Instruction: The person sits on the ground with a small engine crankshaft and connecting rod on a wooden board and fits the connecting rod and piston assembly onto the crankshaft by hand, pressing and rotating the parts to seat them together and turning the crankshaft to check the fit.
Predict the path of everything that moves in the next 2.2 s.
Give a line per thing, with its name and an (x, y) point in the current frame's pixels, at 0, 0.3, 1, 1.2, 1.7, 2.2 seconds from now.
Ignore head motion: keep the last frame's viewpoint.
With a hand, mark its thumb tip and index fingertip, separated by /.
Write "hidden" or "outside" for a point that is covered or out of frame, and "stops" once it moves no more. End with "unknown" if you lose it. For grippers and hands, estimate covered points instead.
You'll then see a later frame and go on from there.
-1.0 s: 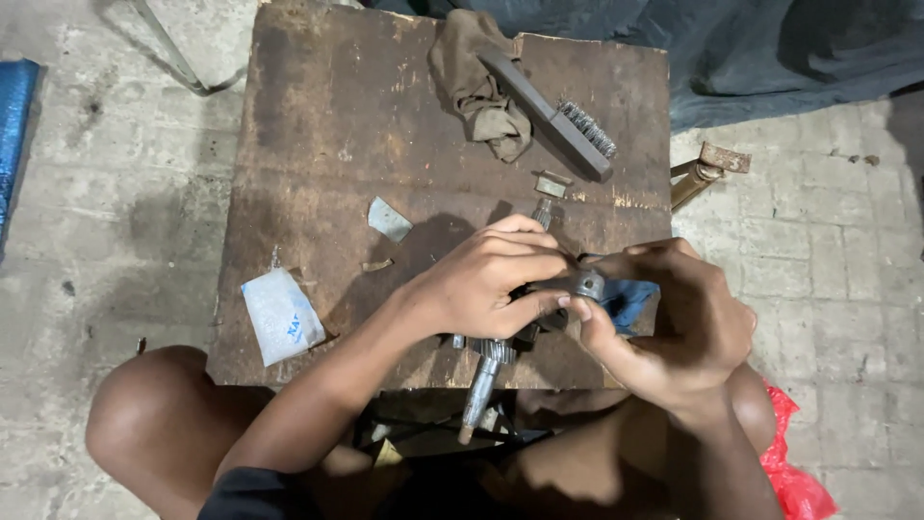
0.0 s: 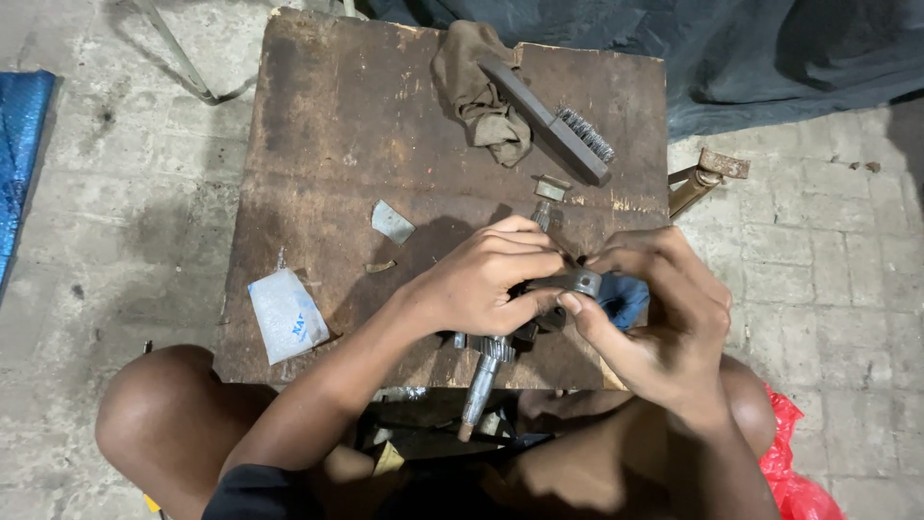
left hand: (542, 294)/(556, 283) (556, 297)/(558, 286) (559, 296)/(558, 291) (563, 296)/(569, 288) (566, 292)/(581, 272) (565, 300)/(570, 281)
right hand: (569, 303)/(595, 261) (577, 299)/(608, 274) (581, 306)/(606, 255) (568, 294)/(606, 265) (558, 301)/(600, 250) (576, 302)/(610, 256)

